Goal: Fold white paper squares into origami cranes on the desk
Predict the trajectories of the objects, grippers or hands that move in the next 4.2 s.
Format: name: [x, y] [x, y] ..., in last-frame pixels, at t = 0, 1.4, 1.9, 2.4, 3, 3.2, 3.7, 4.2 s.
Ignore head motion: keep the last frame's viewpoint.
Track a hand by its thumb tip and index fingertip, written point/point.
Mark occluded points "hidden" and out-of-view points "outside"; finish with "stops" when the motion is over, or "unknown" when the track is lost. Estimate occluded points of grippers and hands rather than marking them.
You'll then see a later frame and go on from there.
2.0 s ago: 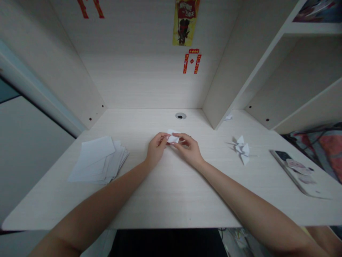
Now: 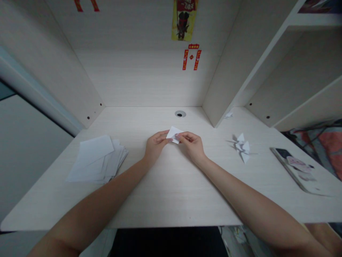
left hand: [173, 140]/[170, 132] [171, 138]/[170, 134] [172, 138]/[170, 134] [173, 139]/[171, 135] [173, 139]/[171, 135] [173, 139]/[171, 133] [174, 139]/[173, 141] [171, 136]/[174, 139]
right hand: [177, 137]/[177, 137] [177, 136]/[177, 136] [178, 136]/[181, 135] [176, 138]/[180, 136] [177, 138]/[182, 139] [177, 138]/[185, 140] stops

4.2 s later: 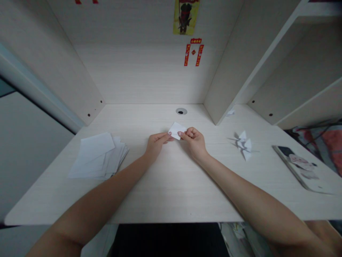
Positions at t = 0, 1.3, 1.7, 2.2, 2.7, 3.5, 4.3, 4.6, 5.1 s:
left hand: [172, 133]/[175, 136] [175, 138]/[176, 139] [176, 137]/[176, 140] [175, 138]/[174, 141] [176, 139]/[175, 141] [171, 134]/[171, 133] [175, 139]/[174, 131] [174, 136]/[172, 130] [173, 136]/[173, 130]
right hand: [180, 133]/[188, 136] [177, 136]/[186, 133] [181, 133]/[187, 130] [183, 131]/[188, 128] [183, 131]/[186, 127] [177, 136]/[184, 123] [176, 136]/[175, 128] stops

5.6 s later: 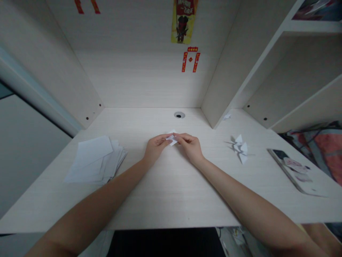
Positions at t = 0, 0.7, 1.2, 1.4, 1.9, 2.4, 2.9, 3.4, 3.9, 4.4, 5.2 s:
left hand: [173, 140]/[172, 135] [171, 139]/[170, 135] [171, 140]/[170, 134] [171, 141]/[170, 134] [172, 141]/[170, 135] [172, 140]/[171, 142] [171, 139]/[169, 146] [174, 143]/[174, 143] stops
right hand: [176, 137]/[173, 136] [173, 140]/[173, 139] [173, 140]/[174, 138] [173, 140]/[175, 138] [174, 140]/[175, 139] [174, 140]/[176, 138] [174, 139]/[176, 138] [174, 139]/[177, 130] [173, 139]/[176, 144] [177, 136]/[176, 144] [180, 134]/[178, 141]

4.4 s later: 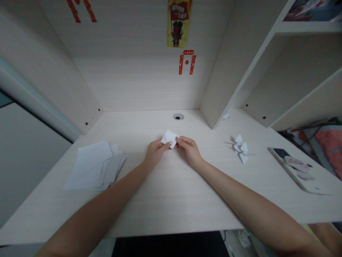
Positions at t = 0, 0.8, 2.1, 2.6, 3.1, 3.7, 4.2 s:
left hand: [172, 143]/[173, 145] [172, 144]/[173, 145] [171, 144]/[166, 132] [172, 144]/[170, 135] [171, 143]/[171, 137] [170, 141]/[169, 140] [171, 142]/[163, 133]
right hand: [177, 138]/[176, 146] [179, 136]/[178, 143] [178, 138]/[177, 136] [175, 140]/[175, 139] stops

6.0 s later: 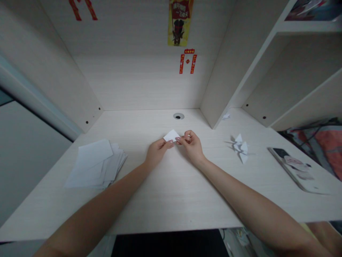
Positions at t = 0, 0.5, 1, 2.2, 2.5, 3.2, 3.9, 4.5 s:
left hand: [172, 142]/[172, 144] [171, 141]/[172, 144] [172, 142]/[173, 145] [173, 142]/[174, 142] [174, 143]/[174, 142] [174, 145]/[174, 145] [172, 141]/[170, 138] [171, 142]/[171, 135]
right hand: [178, 138]/[185, 137] [171, 144]/[172, 143] [173, 143]/[173, 145] [175, 139]/[175, 145] [175, 139]/[174, 145] [177, 138]/[177, 131] [178, 139]/[174, 138] [177, 143]/[172, 134]

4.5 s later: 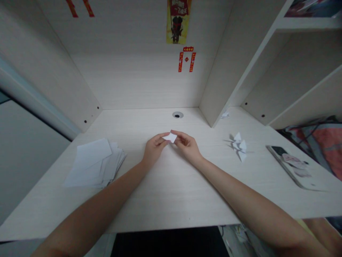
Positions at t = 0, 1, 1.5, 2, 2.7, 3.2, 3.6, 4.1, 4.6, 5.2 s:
left hand: [170, 141]/[169, 134] [170, 141]/[170, 136] [169, 140]/[168, 134] [170, 139]/[167, 131] [170, 140]/[168, 133] [169, 139]/[168, 133] [170, 139]/[167, 130] [171, 140]/[172, 140] [172, 140]/[174, 140] [172, 141]/[176, 140]
right hand: [176, 142]/[171, 133] [175, 138]/[174, 139] [176, 138]/[175, 138] [175, 139]/[175, 139] [175, 139]/[178, 137] [175, 139]/[179, 138] [177, 138]/[180, 137] [176, 139]/[180, 138] [177, 138]/[181, 137] [178, 136]/[182, 135]

